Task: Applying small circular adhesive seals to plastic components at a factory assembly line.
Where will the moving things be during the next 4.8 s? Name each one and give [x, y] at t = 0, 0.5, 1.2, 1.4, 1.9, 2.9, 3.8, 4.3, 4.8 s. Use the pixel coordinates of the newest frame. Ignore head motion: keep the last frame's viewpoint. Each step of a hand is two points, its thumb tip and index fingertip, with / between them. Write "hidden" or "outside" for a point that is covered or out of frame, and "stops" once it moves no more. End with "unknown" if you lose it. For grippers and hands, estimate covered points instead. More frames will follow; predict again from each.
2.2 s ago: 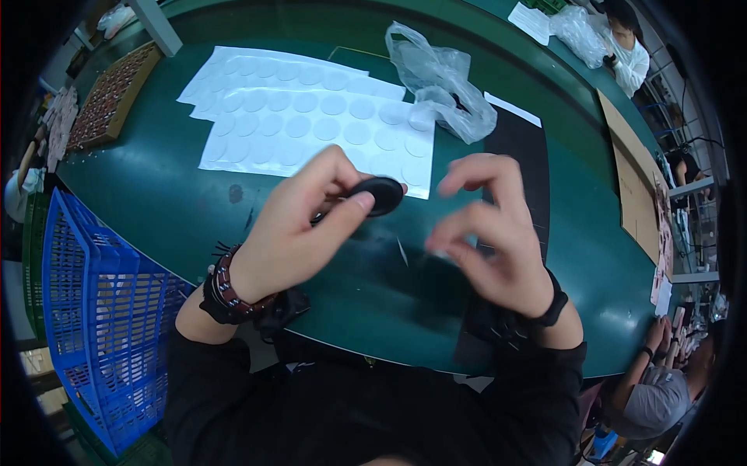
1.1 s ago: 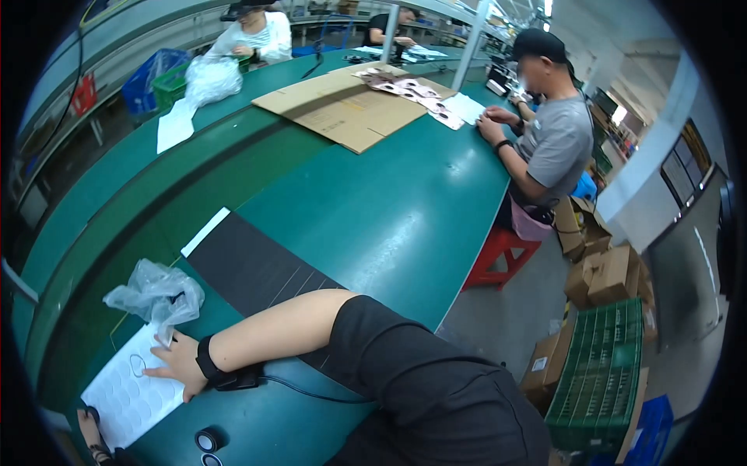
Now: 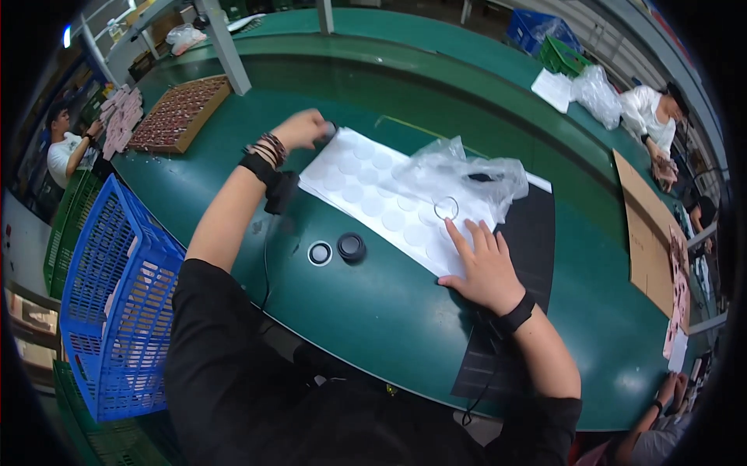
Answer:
black round plastic cap: [326, 132] [452, 359] [450, 276] [450, 282] [450, 282] [451, 275] [452, 282] stops
white adhesive ring: [446, 209] [437, 132] [459, 286] [453, 285] [450, 282] [451, 275] [451, 282] stops
clear plastic bag: [465, 181] [442, 172] [468, 183] stops
left hand: [325, 125]/[322, 129] [448, 350]/[448, 347] [443, 275]/[452, 268] [439, 278]/[454, 270] [437, 281]/[454, 270] [444, 269]/[448, 270] [443, 278]/[440, 277] [441, 278]/[438, 277] [437, 275]/[434, 277]
right hand: [446, 280]/[448, 223] [464, 189]/[446, 144] [469, 276]/[471, 261] [459, 281]/[467, 249] [457, 279]/[469, 245] [454, 280]/[468, 237] [449, 287]/[462, 239] stops

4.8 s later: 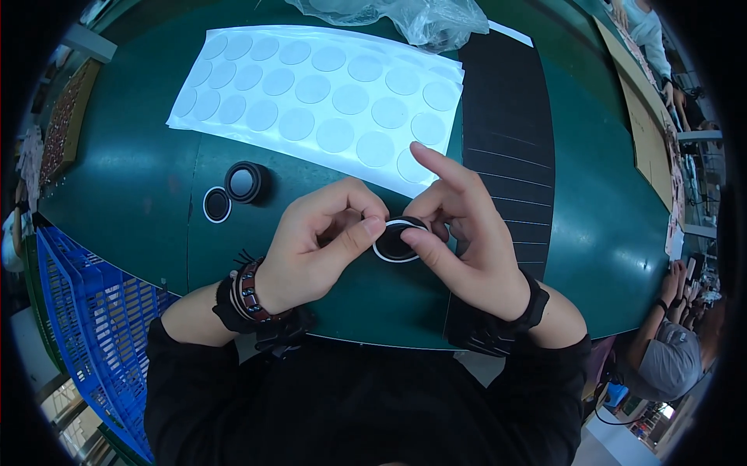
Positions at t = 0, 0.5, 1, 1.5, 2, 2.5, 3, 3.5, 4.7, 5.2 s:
black round plastic cap: [402, 239] [400, 248] [404, 244] [407, 234] [416, 237] [410, 245] [406, 247] [399, 238] [390, 247] [393, 235]
white adhesive ring: [398, 240] [400, 248] [404, 244] [406, 235] [416, 238] [410, 247] [406, 247] [399, 239] [390, 248] [393, 235]
left hand: [376, 229]/[372, 230] [376, 232]/[369, 235] [361, 222]/[359, 234] [365, 230]/[361, 232] [359, 226]/[362, 231] [363, 245]/[362, 243] [382, 239]/[378, 236] [380, 234]/[377, 228] [375, 218]/[367, 238] [357, 203]/[360, 240]
right hand: [408, 243]/[415, 144] [403, 258]/[402, 158] [384, 259]/[396, 155] [399, 244]/[403, 155] [397, 243]/[400, 173] [401, 248]/[405, 176] [400, 258]/[405, 168] [397, 252]/[400, 161] [388, 261]/[386, 174] [379, 263]/[374, 180]

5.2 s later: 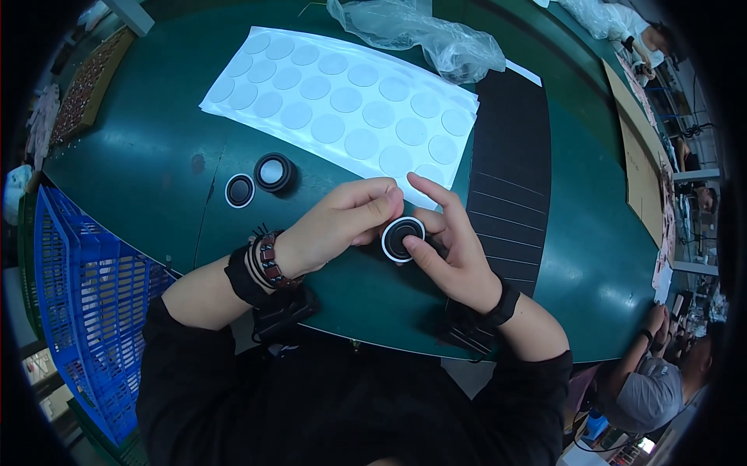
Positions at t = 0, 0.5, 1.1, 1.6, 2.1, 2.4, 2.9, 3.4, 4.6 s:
black round plastic cap: [403, 239] [401, 256] [229, 209] stops
white adhesive ring: [403, 239] [404, 254] [229, 209] stops
black round plastic cap: [272, 171] [272, 171] [272, 171] [272, 171] hidden hidden hidden [243, 125] [209, 121]
left hand: [395, 189]/[391, 222] [372, 260]/[363, 254] [172, 154]/[170, 142] [204, 113]/[212, 83] [201, 108]/[203, 84] [204, 138]/[204, 117] [197, 152]/[192, 134] [191, 122]/[189, 110] [178, 109]/[170, 104]
right hand: [403, 245]/[409, 175] [384, 277]/[379, 193] [336, 235]/[306, 167] [238, 100]/[218, 78] [224, 175]/[212, 152] [227, 171]/[217, 149] [232, 166]/[223, 156] [232, 105]/[211, 85] [225, 60]/[198, 54]

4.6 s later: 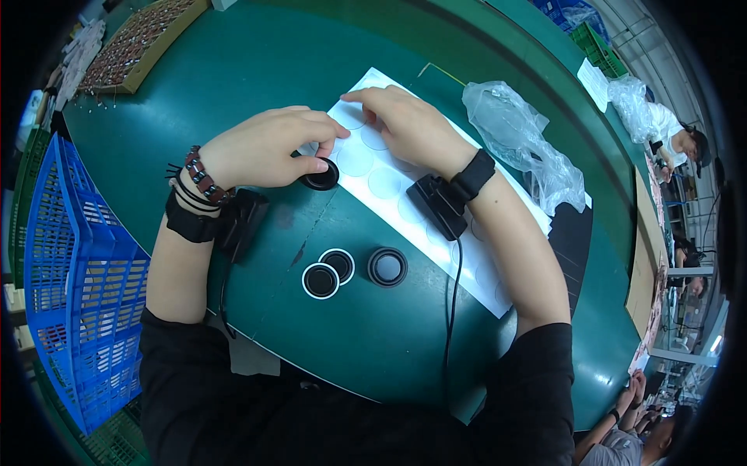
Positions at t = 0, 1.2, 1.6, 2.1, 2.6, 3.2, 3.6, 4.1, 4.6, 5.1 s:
black round plastic cap: [320, 172] [333, 172] [340, 170] [436, 251] [508, 318] [495, 330] [500, 331] [497, 331] [491, 342] [492, 338]
white adhesive ring: hidden [386, 144] [430, 146] [514, 280] [558, 398] [529, 350] [531, 349] [532, 348] [529, 357] [530, 350]
left hand: [318, 164]/[311, 154] [330, 164]/[327, 153] [341, 169]/[337, 159] [497, 331]/[488, 322] [548, 340]/[546, 338] [519, 343]/[531, 330] [523, 345]/[536, 331] [526, 346]/[532, 328] [529, 351]/[534, 344] [530, 343]/[537, 339]
right hand: [380, 121]/[348, 95] [389, 126]/[377, 109] [423, 137]/[417, 118] [568, 307]/[574, 304] [566, 390]/[575, 385] [536, 347]/[550, 322] [540, 344]/[553, 321] [539, 342]/[552, 320] [533, 351]/[546, 330] [526, 350]/[547, 316]

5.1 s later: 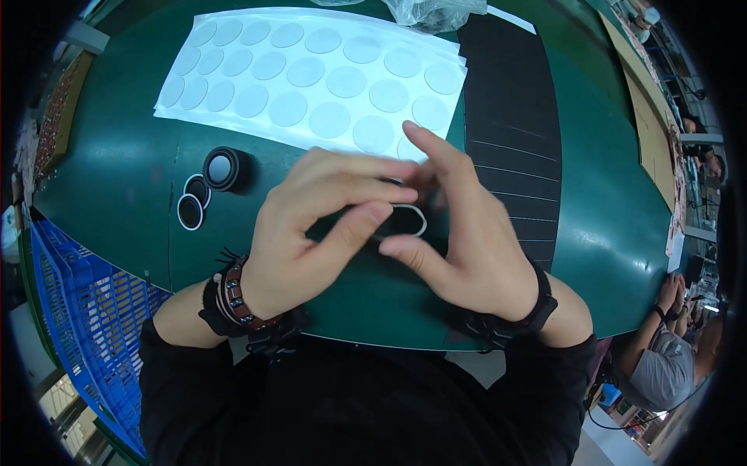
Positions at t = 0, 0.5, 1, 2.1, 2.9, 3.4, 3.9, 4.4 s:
left hand: [376, 204]/[399, 195] [368, 205]/[366, 209] [374, 214]/[371, 210] [377, 204]/[371, 206] [375, 208]/[366, 208] [374, 218]/[369, 211] [379, 213]/[372, 211] [374, 229]/[365, 218]
right hand: [412, 225]/[413, 145] [406, 234]/[405, 120] [410, 241]/[406, 116] [401, 227]/[390, 141] [396, 225]/[385, 146] [395, 231]/[381, 136] [396, 232]/[416, 107] [396, 233]/[412, 110]

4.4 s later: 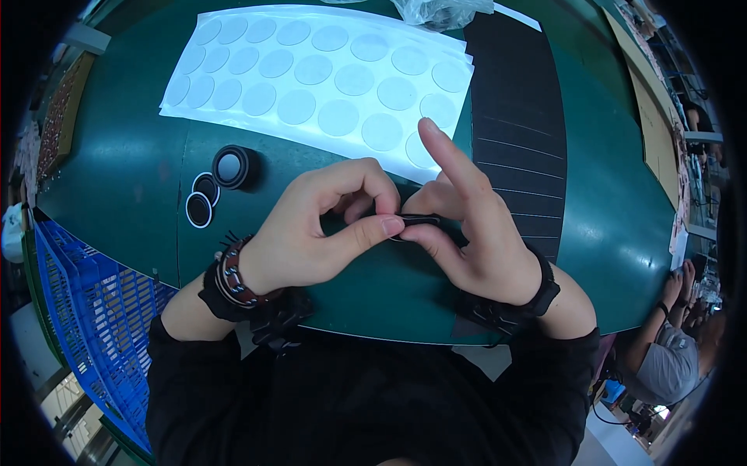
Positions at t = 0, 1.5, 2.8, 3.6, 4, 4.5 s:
black round plastic cap: [416, 224] [414, 235] [395, 230] [205, 235] [193, 233] [193, 233]
white adhesive ring: [414, 227] [414, 236] [395, 230] [205, 235] [193, 233] [193, 233]
left hand: [388, 231]/[380, 221] [399, 223]/[388, 217] [359, 191]/[356, 240] [160, 261]/[143, 247] [182, 229]/[161, 180] [170, 221]/[157, 183]
right hand: [408, 235]/[427, 121] [405, 238]/[409, 129] [385, 269]/[381, 161] [341, 270]/[330, 196] [186, 217]/[160, 205] [168, 198]/[152, 193]

